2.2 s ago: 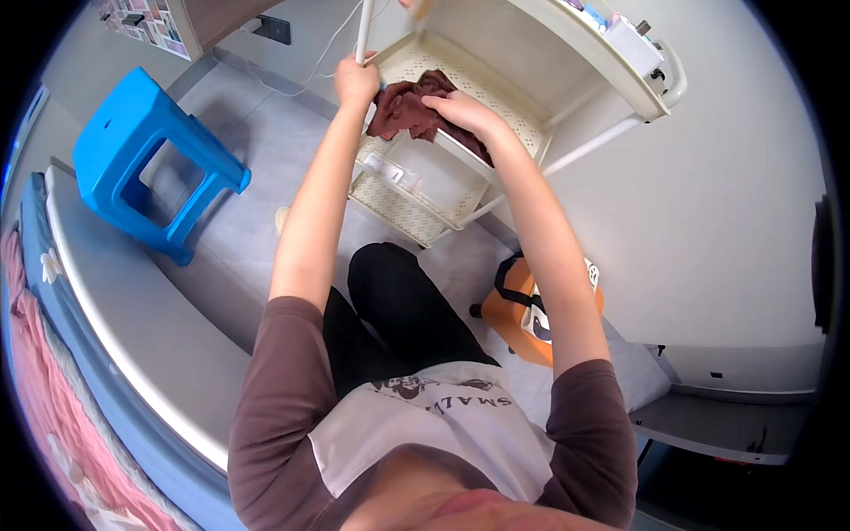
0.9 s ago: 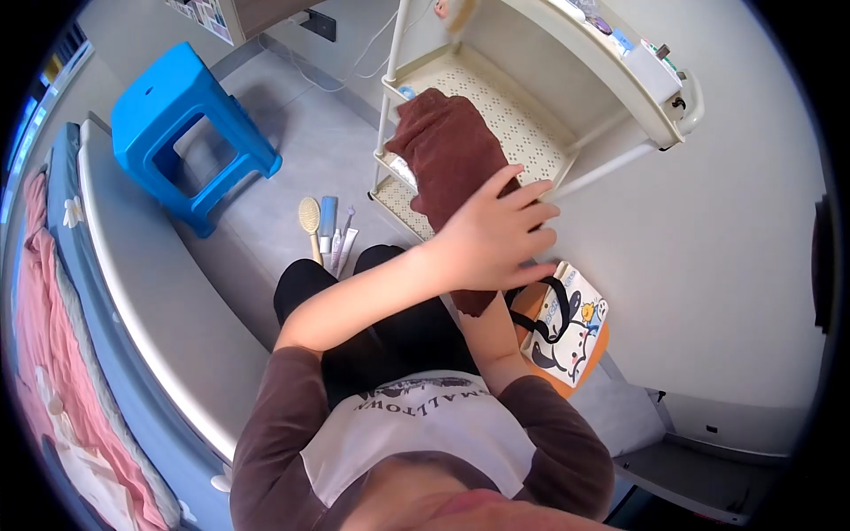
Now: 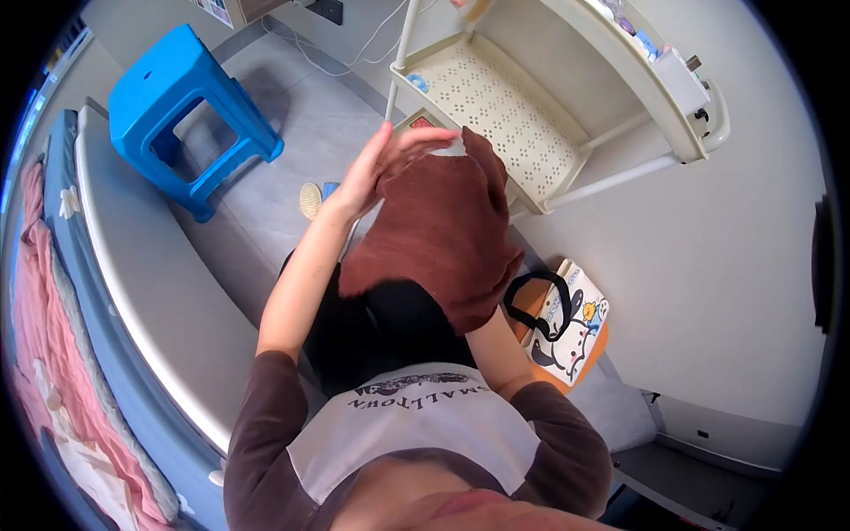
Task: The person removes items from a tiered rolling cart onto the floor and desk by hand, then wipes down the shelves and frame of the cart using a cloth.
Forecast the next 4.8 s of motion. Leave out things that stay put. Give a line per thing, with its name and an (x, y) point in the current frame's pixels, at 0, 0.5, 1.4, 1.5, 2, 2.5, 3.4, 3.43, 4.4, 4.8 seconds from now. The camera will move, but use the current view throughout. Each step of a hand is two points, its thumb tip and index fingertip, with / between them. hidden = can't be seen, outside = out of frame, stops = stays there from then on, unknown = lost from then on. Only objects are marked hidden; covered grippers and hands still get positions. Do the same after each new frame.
brown cloth: (441, 232) (424, 218) (477, 200) (470, 201) (486, 197) (477, 209) (451, 88) (450, 86) (491, 71) (533, 116)
left hand: (400, 126)/(446, 136) (422, 188)/(433, 170) (402, 166)/(424, 165) (396, 167)/(416, 172) (402, 206)/(400, 193) (459, 205)/(456, 182) (409, 72)/(405, 70) (409, 71)/(405, 70) (478, 148)/(465, 73) (477, 149)/(450, 62)
right hand: (461, 244)/(467, 211) (451, 233)/(454, 203) (501, 191)/(498, 167) (498, 192)/(495, 168) (492, 196)/(488, 176) (461, 197)/(457, 180) (425, 90)/(413, 69) (426, 90)/(414, 69) (467, 67)/(472, 56) (491, 117)/(500, 115)

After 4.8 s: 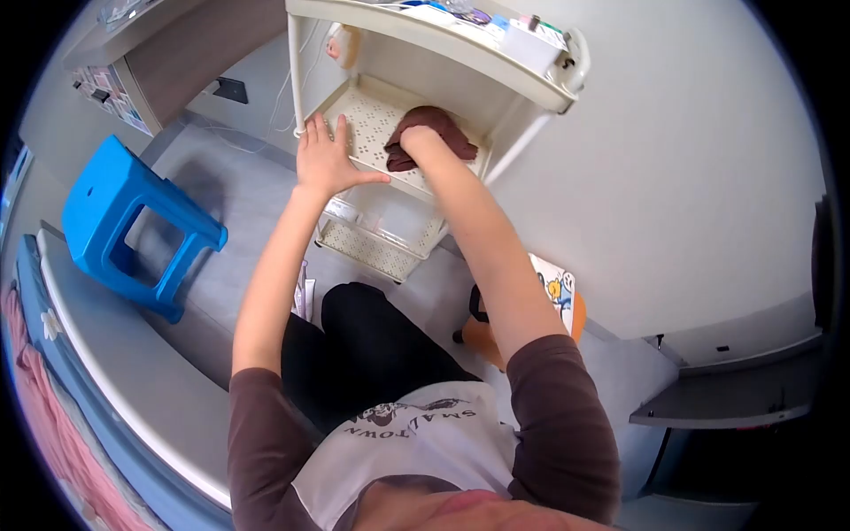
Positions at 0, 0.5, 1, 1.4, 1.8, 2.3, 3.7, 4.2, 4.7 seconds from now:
brown cloth: (430, 133) (451, 165) (432, 168) (402, 131) (368, 125) (371, 114) (466, 265) (373, 223) (304, 174)
left hand: (384, 182)/(338, 114) (384, 182)/(342, 113) (374, 165)/(341, 122) (369, 160)/(342, 109) (377, 170)/(338, 106) (376, 171)/(338, 108) (297, 120)/(269, 89) (281, 111)/(302, 80) (283, 114)/(302, 81)
right hand: (393, 149)/(401, 143) (417, 191)/(433, 195) (413, 174)/(420, 173) (379, 137)/(376, 120) (337, 131)/(332, 111) (346, 105)/(345, 91) (445, 243)/(460, 224) (355, 220)/(378, 194) (282, 171)/(288, 152)

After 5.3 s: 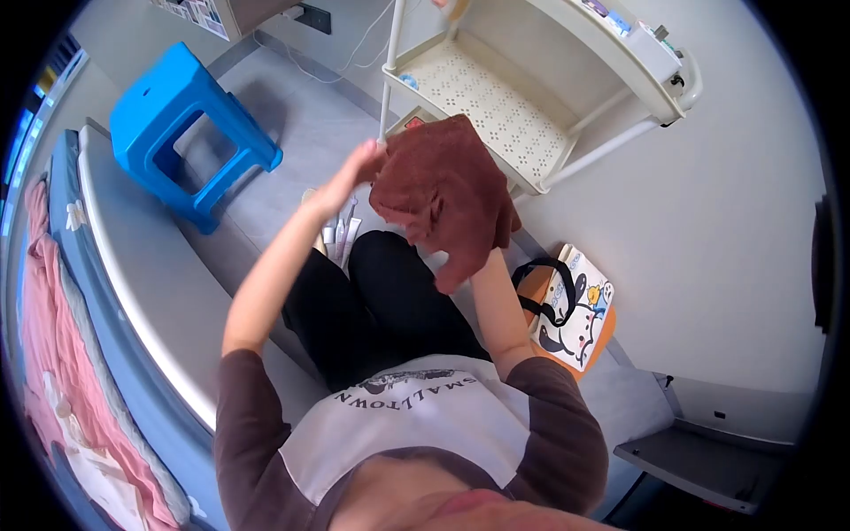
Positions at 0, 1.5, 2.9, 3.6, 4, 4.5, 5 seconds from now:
brown cloth: (445, 192) (459, 242) (428, 246) (450, 239) (440, 232) (437, 196) (392, 197)
white card in clear bag: hidden (446, 206) (366, 190) (407, 213) (416, 208) (416, 201) (415, 211)
left hand: (368, 140)/(396, 148) (436, 214)/(433, 201) (377, 206)/(382, 193) (407, 240)/(403, 220) (415, 244)/(409, 225) (413, 243)/(410, 218) (407, 229)/(414, 235)
right hand: (416, 218)/(429, 182) (432, 206)/(427, 205) (395, 228)/(401, 201) (413, 222)/(414, 218) (403, 216)/(405, 214) (416, 176)/(413, 176) (431, 184)/(412, 180)

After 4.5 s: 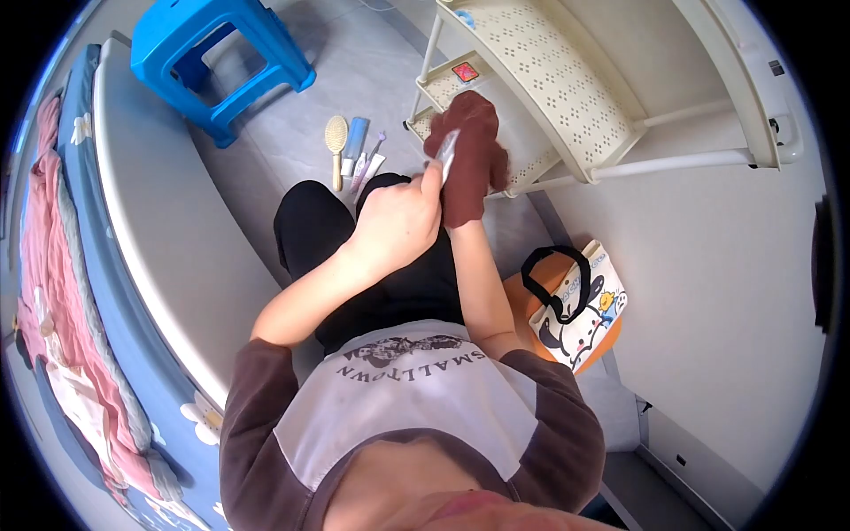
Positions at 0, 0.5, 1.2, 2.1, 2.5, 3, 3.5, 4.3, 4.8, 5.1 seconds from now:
brown cloth: (471, 153) (420, 142) (455, 157) (489, 238) (503, 248) (502, 244) (502, 255) (513, 255) (510, 276) (511, 268)
white card in clear bag: (445, 154) (442, 164) (439, 186) outside outside (712, 0) stops
small red packet: (465, 72) (465, 72) (465, 72) (465, 72) (465, 72) (465, 72) (465, 72) (465, 72) (474, 97) (480, 116)
left hand: (431, 201)/(433, 171) (427, 183)/(434, 191) (434, 215)/(415, 210) outside unknown
right hand: (451, 124)/(448, 124) (467, 138)/(447, 128) (478, 119)/(452, 154) (516, 189)/(482, 228) (522, 205)/(499, 230) (515, 219)/(492, 222) (514, 228)/(492, 235) (522, 231)/(504, 234) (530, 258)/(517, 248) (532, 251)/(521, 240)

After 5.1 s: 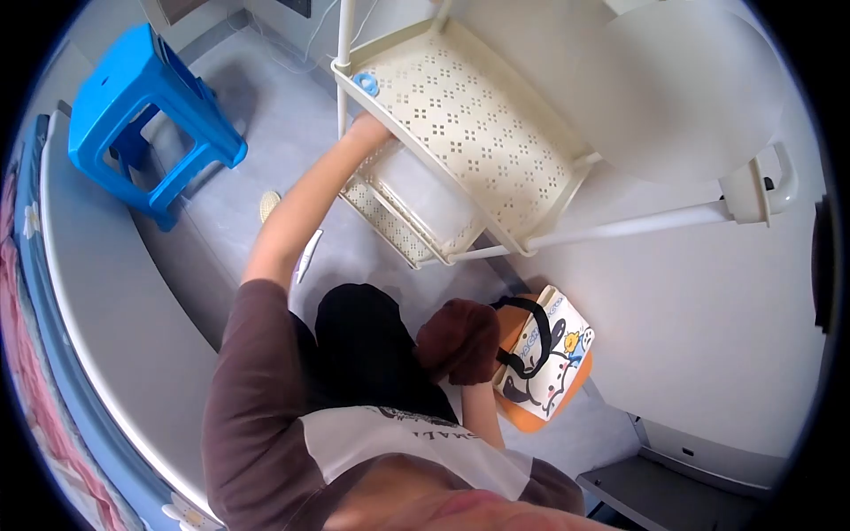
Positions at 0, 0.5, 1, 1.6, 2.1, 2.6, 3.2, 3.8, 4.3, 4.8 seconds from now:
brown cloth: (458, 341) (421, 290) (444, 296) (465, 314) (479, 340) (478, 340) (477, 340) (487, 332) (475, 327) (403, 302)
small red packet: (403, 189) (418, 247) (414, 280) hidden outside outside stops
stack of translucent plastic sleeves: (425, 190) (425, 190) (425, 190) (425, 190) (425, 190) (425, 190) (425, 190) (427, 191) (440, 199) (365, 181)
left hand: (399, 123)/(405, 109) (401, 254)/(408, 247) (405, 294)/(406, 254) unknown
right hand: (479, 320)/(465, 310) (397, 277)/(403, 261) (403, 302)/(409, 277) (440, 309)/(429, 298) (437, 351)/(439, 330) unknown

